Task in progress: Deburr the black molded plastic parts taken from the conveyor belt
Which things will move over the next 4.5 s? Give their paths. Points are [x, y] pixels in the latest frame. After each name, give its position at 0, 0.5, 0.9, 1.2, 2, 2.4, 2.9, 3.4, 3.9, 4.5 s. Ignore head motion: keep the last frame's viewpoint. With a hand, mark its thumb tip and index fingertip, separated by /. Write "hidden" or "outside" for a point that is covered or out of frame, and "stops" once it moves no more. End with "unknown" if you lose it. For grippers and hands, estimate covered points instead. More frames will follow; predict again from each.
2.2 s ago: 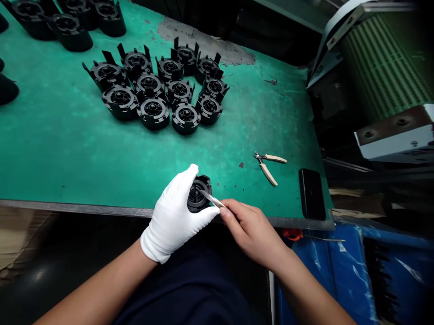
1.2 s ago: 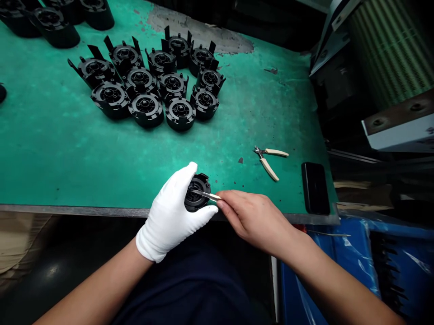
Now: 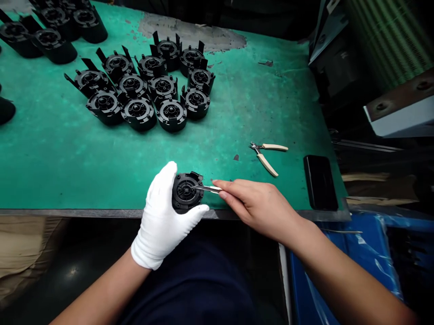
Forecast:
deburring knife with pale handle: [213, 190] [212, 191] [216, 194] [210, 202] [221, 192] [220, 203] [217, 208] [203, 198] [218, 194] [212, 205]
left hand: [205, 207]/[176, 166] [205, 207]/[180, 169] [203, 205]/[182, 169] [205, 206]/[182, 170] [205, 224]/[176, 174] [208, 217]/[193, 171] [213, 216]/[194, 174] [202, 215]/[177, 179] [199, 219]/[172, 164] [203, 214]/[185, 170]
right hand: [225, 194]/[214, 184] [221, 195]/[213, 189] [224, 204]/[214, 193] [216, 210]/[206, 200] [225, 194]/[212, 184] [228, 213]/[217, 199] [228, 218]/[216, 204] [210, 203]/[200, 193] [223, 201]/[213, 187] [220, 215]/[210, 202]

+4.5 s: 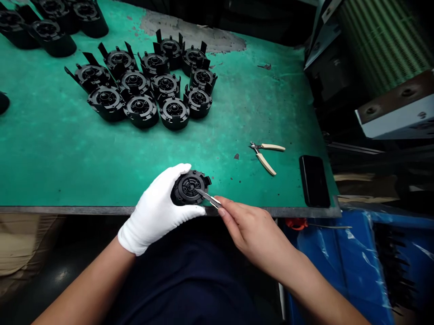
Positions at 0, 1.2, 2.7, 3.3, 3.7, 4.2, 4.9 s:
black molded plastic cylindrical part: [191, 188] [194, 193] [198, 191] [189, 187] [189, 186] [198, 191] [199, 191]
deburring knife with pale handle: [214, 201] [216, 196] [223, 200] [220, 198] [214, 194] [222, 206] [214, 208]
left hand: [207, 210]/[188, 167] [208, 207]/[188, 172] [217, 203]/[195, 176] [193, 203]/[196, 161] [192, 201]/[199, 165] [213, 208]/[194, 168] [212, 208]/[195, 169]
right hand: [222, 211]/[212, 199] [225, 201]/[216, 190] [232, 208]/[226, 197] [230, 201]/[221, 193] [224, 195]/[217, 188] [233, 212]/[221, 202] [226, 217]/[211, 204]

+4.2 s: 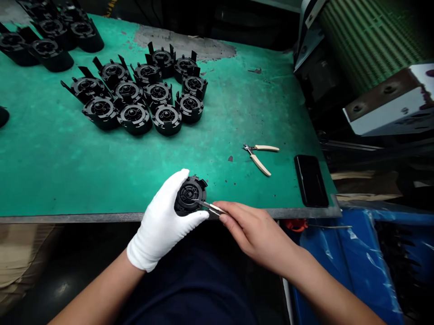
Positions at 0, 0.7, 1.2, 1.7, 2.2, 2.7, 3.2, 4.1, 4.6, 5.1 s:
black molded plastic cylindrical part: [191, 195] [192, 194] [191, 194] [169, 183] [180, 192] [180, 192] [181, 192] [186, 193] [174, 192] [175, 190]
deburring knife with pale handle: [216, 209] [208, 212] [206, 209] [233, 198] [207, 198] [206, 195] [206, 188] [205, 188] [201, 203] [200, 203]
left hand: [206, 211]/[186, 172] [205, 211]/[186, 173] [205, 210]/[187, 172] [161, 180]/[156, 154] [188, 205]/[177, 167] [189, 203]/[179, 168] [193, 202]/[178, 168] [195, 198]/[179, 169] [182, 207]/[167, 164] [184, 202]/[173, 166]
right hand: [226, 215]/[215, 205] [219, 220]/[206, 207] [216, 217]/[203, 210] [238, 206]/[223, 197] [218, 200]/[207, 192] [216, 199]/[208, 190] [214, 194]/[207, 184] [212, 194]/[207, 185] [211, 212]/[199, 199] [208, 210]/[196, 199]

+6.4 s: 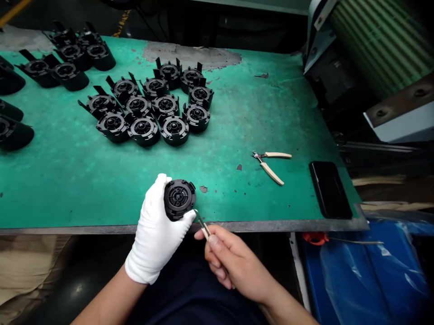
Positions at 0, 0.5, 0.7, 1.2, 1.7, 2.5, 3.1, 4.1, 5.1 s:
deburring knife with pale handle: [207, 233] [159, 291] [188, 261] [196, 253] [229, 206] [209, 192] [214, 191] [199, 196] [227, 215]
left hand: [194, 207]/[165, 174] [195, 208]/[167, 177] [199, 208]/[167, 182] [198, 206]/[171, 185] [160, 199]/[141, 165] [189, 201]/[166, 169] [188, 200]/[168, 170] [190, 199]/[167, 170] [192, 204]/[168, 169]
right hand: [210, 231]/[199, 234] [178, 286]/[160, 293] [185, 245]/[175, 262] [202, 256]/[190, 275] [226, 212]/[217, 203] [216, 196]/[210, 188] [219, 191]/[212, 187] [204, 199]/[202, 189] [229, 220]/[215, 209]

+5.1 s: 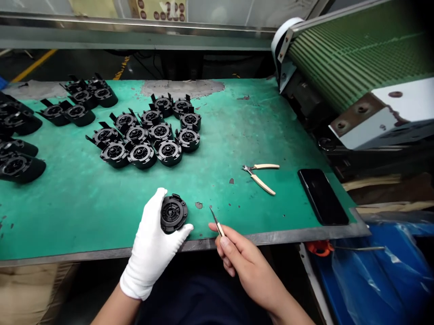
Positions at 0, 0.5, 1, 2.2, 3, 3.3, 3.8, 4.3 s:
black molded plastic cylindrical part: [173, 213] [190, 265] [178, 254] [186, 263] [183, 258] [182, 256] [179, 258] [178, 259]
deburring knife with pale handle: [220, 230] [212, 264] [201, 265] [210, 270] [205, 263] [198, 261] [196, 256] [196, 258]
left hand: [187, 222]/[162, 190] [180, 253]/[177, 217] [172, 250]/[171, 233] [180, 274]/[178, 246] unknown
right hand: [222, 236]/[210, 225] [196, 293]/[194, 251] [208, 261]/[205, 288] [200, 281]/[196, 247] [211, 259]/[195, 271] [204, 262]/[187, 259] [202, 257]/[188, 264] [201, 259]/[192, 270]

